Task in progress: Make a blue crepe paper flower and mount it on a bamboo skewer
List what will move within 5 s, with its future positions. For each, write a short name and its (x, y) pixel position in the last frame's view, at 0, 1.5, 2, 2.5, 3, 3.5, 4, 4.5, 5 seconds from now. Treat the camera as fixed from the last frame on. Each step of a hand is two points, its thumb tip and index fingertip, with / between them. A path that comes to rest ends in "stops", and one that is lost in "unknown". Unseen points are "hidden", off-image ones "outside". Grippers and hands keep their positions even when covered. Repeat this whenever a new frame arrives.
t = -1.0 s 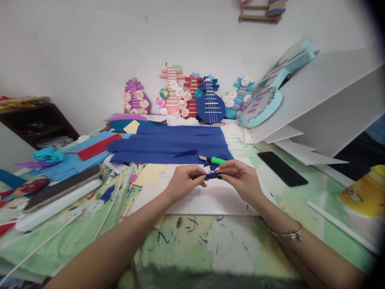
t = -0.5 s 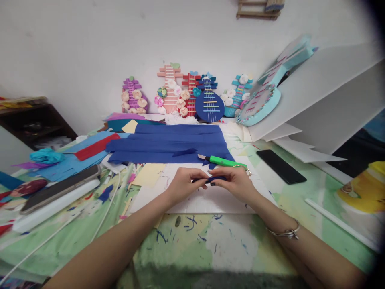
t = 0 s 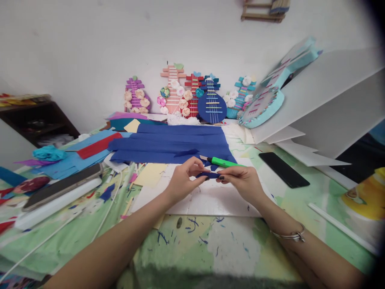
stack of blue crepe paper petals: (208, 175) (204, 178) (209, 174) (209, 181) (207, 180) (208, 179) (209, 174) (219, 168) (208, 174)
small blue crepe paper piece: (187, 153) (187, 153) (187, 153) (187, 153) (187, 153) (187, 153) (187, 153) (187, 152) (204, 187)
left hand: (209, 178)/(204, 170) (207, 182)/(209, 179) (205, 175)/(208, 168) (209, 180)/(209, 179) (202, 178)/(201, 174) (204, 182)/(205, 181) (200, 173)/(201, 172) (185, 154)/(186, 152) (194, 188)/(199, 189)
right hand: (221, 175)/(219, 174) (214, 180)/(211, 180) (220, 176)/(217, 173) (213, 182)/(209, 179) (216, 178)/(215, 178) (216, 180)/(212, 177) (216, 176)/(214, 177) (225, 169)/(227, 169) (221, 176)/(220, 174)

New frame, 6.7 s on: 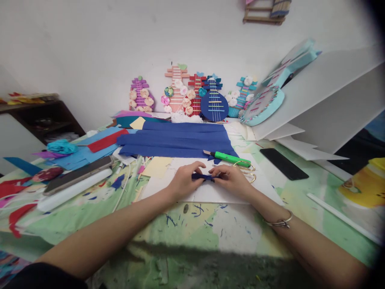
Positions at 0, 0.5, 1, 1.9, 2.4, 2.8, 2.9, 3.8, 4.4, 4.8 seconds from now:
left hand: (201, 179)/(205, 171) (205, 177)/(206, 170) (198, 177)/(203, 170) (201, 180)/(205, 180) (196, 185)/(202, 175) (194, 179)/(197, 180) (195, 179)/(196, 181) (196, 180)/(197, 182) (196, 180)/(197, 183) (195, 178)/(197, 178)

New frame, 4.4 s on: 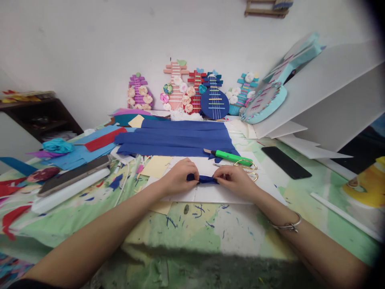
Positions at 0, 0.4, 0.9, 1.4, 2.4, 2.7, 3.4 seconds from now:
stack of blue crepe paper petals: (204, 179) (203, 180) (202, 176) (204, 170) (205, 179) (203, 179) (207, 179)
left hand: (196, 179)/(198, 183) (195, 178)/(198, 178) (196, 177)/(196, 178) (199, 172)/(197, 173) (202, 183)/(209, 178) (200, 182)/(206, 177) (204, 181)/(206, 182)

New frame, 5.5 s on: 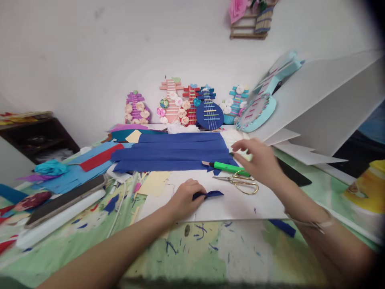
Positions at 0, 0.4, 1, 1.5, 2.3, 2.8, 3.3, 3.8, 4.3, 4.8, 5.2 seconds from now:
stack of blue crepe paper petals: (209, 194) (209, 193) (209, 194) (208, 192) (200, 184) (196, 183) (196, 185) (194, 187) stops
small blue crepe paper piece: (216, 171) (216, 171) (216, 171) (217, 167) (202, 183) hidden hidden hidden hidden hidden hidden
green utility knife: (227, 167) (225, 163) (238, 158) (241, 160) (244, 163) stops
left hand: (203, 196)/(207, 197) (203, 194)/(207, 197) (204, 195)/(207, 197) (203, 195)/(206, 196) (195, 189)/(195, 189) (194, 186)/(194, 182) (190, 189)/(192, 187) (190, 191)/(189, 188) (185, 190)/(187, 189) (184, 187)/(187, 185) (185, 186)/(187, 185)

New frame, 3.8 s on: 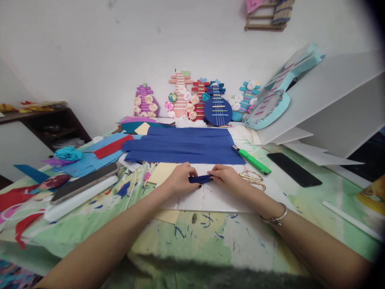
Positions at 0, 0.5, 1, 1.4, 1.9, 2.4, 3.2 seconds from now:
left hand: (197, 183)/(197, 180) (192, 182)/(194, 181) (192, 179)/(194, 177) (192, 178)/(194, 177) (189, 176)/(187, 178) (193, 178)/(191, 176) (191, 179)/(192, 179)

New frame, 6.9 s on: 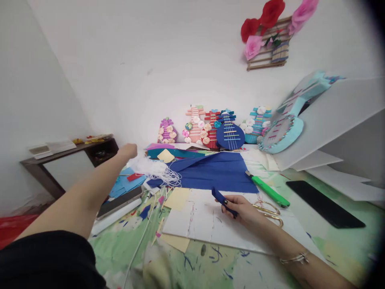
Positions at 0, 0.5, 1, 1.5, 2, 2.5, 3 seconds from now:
bundle of white string: (149, 168) (145, 169) (140, 171) (134, 174) stops

